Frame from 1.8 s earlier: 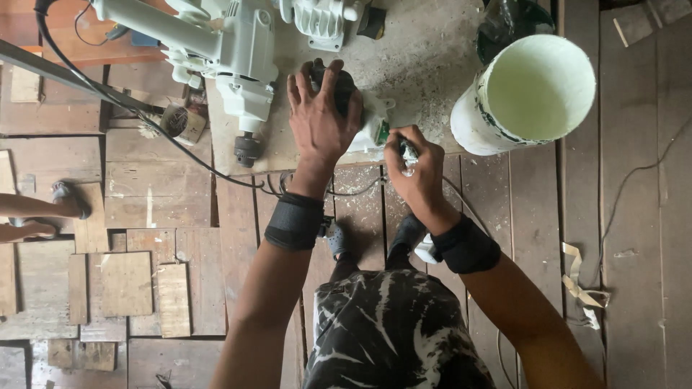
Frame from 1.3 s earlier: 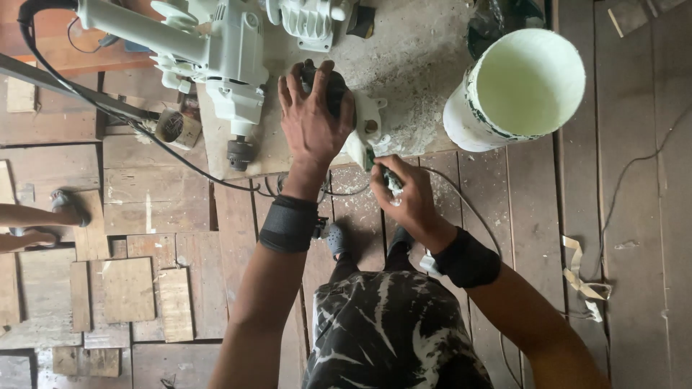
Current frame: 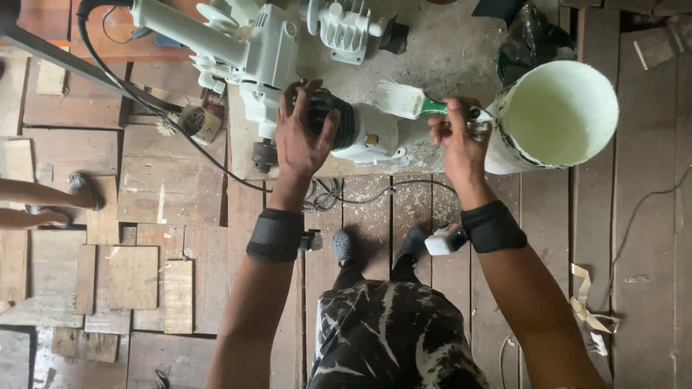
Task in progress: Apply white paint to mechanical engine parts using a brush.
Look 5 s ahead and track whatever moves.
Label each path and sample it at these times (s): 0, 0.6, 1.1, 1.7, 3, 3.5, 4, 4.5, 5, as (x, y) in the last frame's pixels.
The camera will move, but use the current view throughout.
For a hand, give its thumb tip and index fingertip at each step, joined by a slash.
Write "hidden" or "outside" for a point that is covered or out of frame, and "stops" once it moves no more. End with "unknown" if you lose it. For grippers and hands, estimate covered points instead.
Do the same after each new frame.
green-handled paintbrush: (428, 106) (418, 102) (410, 107) (409, 110) (387, 170) (374, 177) (391, 172) (440, 164) (449, 135)
left hand: (338, 111)/(317, 81) (337, 115)/(318, 80) (343, 116)/(324, 80) stops
right hand: (450, 103)/(443, 105) (426, 100)/(429, 102) (431, 90)/(430, 100) (427, 92)/(429, 98) (388, 168)/(397, 165) (371, 185)/(378, 179) (393, 183)/(399, 179) (452, 160)/(453, 163) (456, 139)/(458, 140)

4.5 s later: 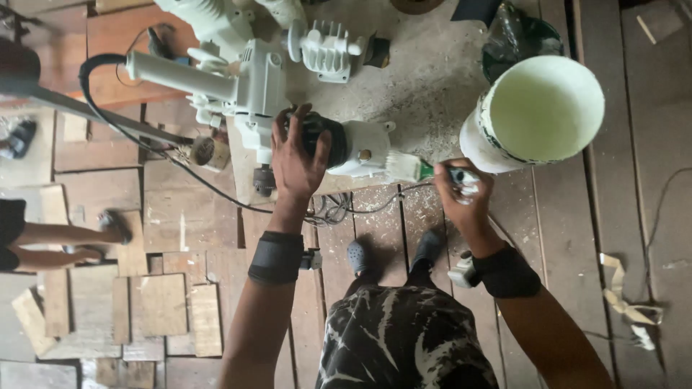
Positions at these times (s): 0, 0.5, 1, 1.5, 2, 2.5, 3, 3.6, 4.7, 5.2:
green-handled paintbrush: (426, 170) (429, 141) (407, 139) (404, 130) (402, 127) (388, 119) (389, 109) (382, 117) (393, 178) (403, 153)
engine part with black finned cylinder and white base: (348, 146) (343, 146) (342, 147) (341, 150) (339, 150) (336, 149) (336, 147) (331, 148) (323, 142) (324, 143)
left hand: (327, 134)/(307, 104) (327, 133)/(305, 104) (326, 133)/(303, 102) (325, 138)/(287, 106) (323, 135)/(284, 107) (320, 137)/(283, 109) (321, 135)/(280, 105) (318, 134)/(278, 105) (319, 129)/(278, 96) (322, 130)/(282, 96)
right hand: (437, 164)/(439, 167) (436, 143)/(439, 144) (415, 131)/(420, 136) (410, 120)/(414, 125) (413, 107)/(418, 118) (398, 100)/(398, 108) (399, 92)/(401, 101) (378, 109)/(388, 112) (396, 179)/(400, 182) (411, 151)/(414, 155)

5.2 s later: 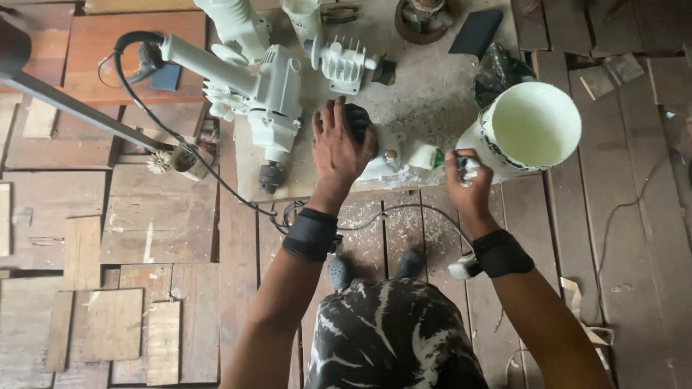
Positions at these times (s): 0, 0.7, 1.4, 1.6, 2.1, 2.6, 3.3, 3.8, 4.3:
green-handled paintbrush: (439, 159) (472, 157) (606, 147) (622, 142) (604, 135) (601, 138) (513, 139) (432, 137) (432, 150)
engine part with black finned cylinder and white base: (371, 142) (386, 141) (413, 148) (437, 150) (427, 148) (426, 149) (385, 146) (393, 142) (391, 145)
left hand: (372, 130)/(338, 95) (387, 128)/(350, 95) (418, 144)/(407, 108) (431, 158)/(450, 122) (441, 130)/(411, 99) (432, 137)/(427, 112) (367, 136)/(354, 114) (374, 134)/(363, 109) (375, 136)/(365, 110)
right hand: (446, 157)/(449, 162) (474, 162)/(477, 161) (626, 156)/(625, 157) (647, 152)/(640, 158) (631, 141)/(621, 149) (626, 141)/(620, 147) (539, 135)/(533, 135) (445, 131)/(441, 140) (449, 142)/(445, 145)

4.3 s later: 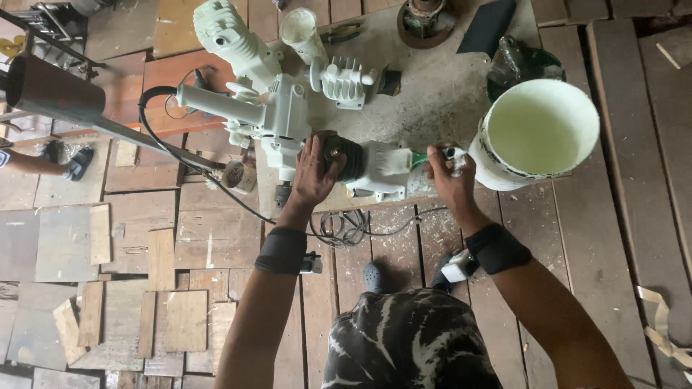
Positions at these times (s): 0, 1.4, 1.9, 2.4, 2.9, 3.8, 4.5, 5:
green-handled paintbrush: (417, 160) (413, 155) (406, 130) (422, 133) (481, 148) (618, 139) (617, 139) (613, 134)
engine part with black finned cylinder and white base: (362, 163) (367, 160) (366, 160) (375, 161) (402, 161) (398, 154) (400, 141) (385, 144)
left hand: (344, 156)/(332, 132) (358, 152)/(344, 124) (360, 152)/(348, 125) (381, 156)/(368, 125) (422, 167)/(410, 119) (412, 160)/(415, 119) (416, 158)/(407, 96) (390, 155)/(391, 110)
right hand: (433, 151)/(431, 154) (422, 153)/(427, 152) (404, 128)/(410, 128) (422, 139)/(427, 133) (490, 158)/(498, 151) (645, 156)/(650, 153) (645, 148)/(647, 141) (638, 144)/(638, 142)

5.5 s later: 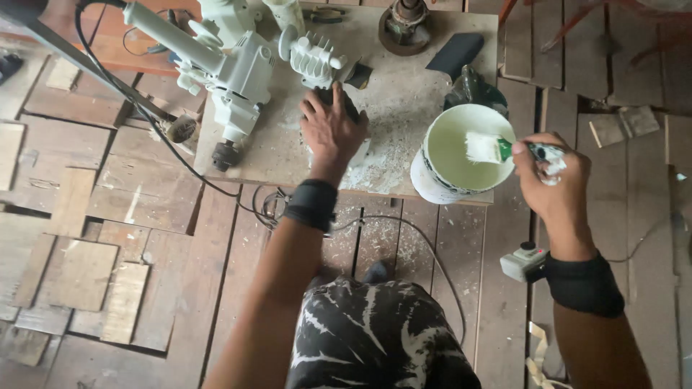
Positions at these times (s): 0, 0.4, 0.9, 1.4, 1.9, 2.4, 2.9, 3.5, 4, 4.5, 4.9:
green-handled paintbrush: (505, 150) (487, 143) (477, 143) (474, 172) (527, 143) (566, 160) (541, 158) (556, 163) (542, 152) (567, 157) (575, 176)
engine part with black finned cylinder and white base: (346, 124) (344, 126) (340, 129) (353, 137) (354, 136) (354, 136) (353, 138) (349, 136) (345, 137) stops
left hand: (364, 117)/(334, 80) (339, 161)/(335, 79) (341, 146)/(346, 88) (367, 154)/(338, 102) (367, 146)/(332, 100) (366, 149)/(333, 99) (364, 152)/(333, 102) (359, 148)/(328, 101) (355, 148)/(323, 100) (355, 148)/(323, 99) (355, 155)/(320, 99)
right hand: (517, 144)/(520, 147) (488, 137)/(498, 132) (486, 141)/(496, 127) (479, 169)/(477, 157) (551, 131)/(552, 131) (596, 147)/(598, 145) (579, 165)/(571, 143) (579, 173)/(573, 150) (576, 168)/(567, 145) (598, 177)/(596, 155) (595, 188)/(604, 177)

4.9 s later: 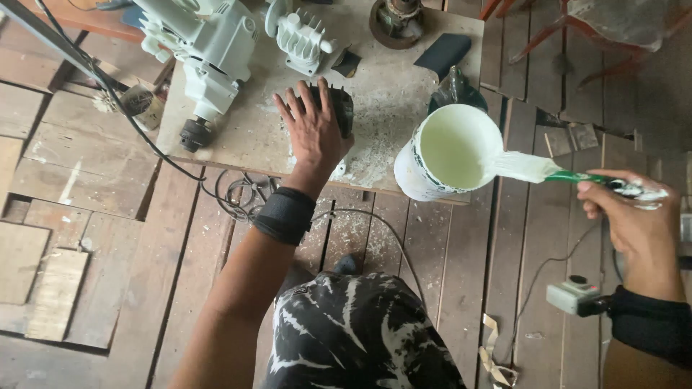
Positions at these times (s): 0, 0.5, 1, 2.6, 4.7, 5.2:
green-handled paintbrush: (560, 175) (551, 183) (522, 200) (530, 206) (342, 101) (339, 100)
left hand: (348, 141)/(317, 77) (313, 152)/(327, 79) (322, 145)/(323, 73) (371, 86)/(372, 66) unknown
right hand: (577, 188)/(586, 177) (573, 185)/(571, 187) (536, 227)/(530, 206) (543, 216)/(540, 217) (337, 110)/(348, 97) (333, 112)/(342, 102)

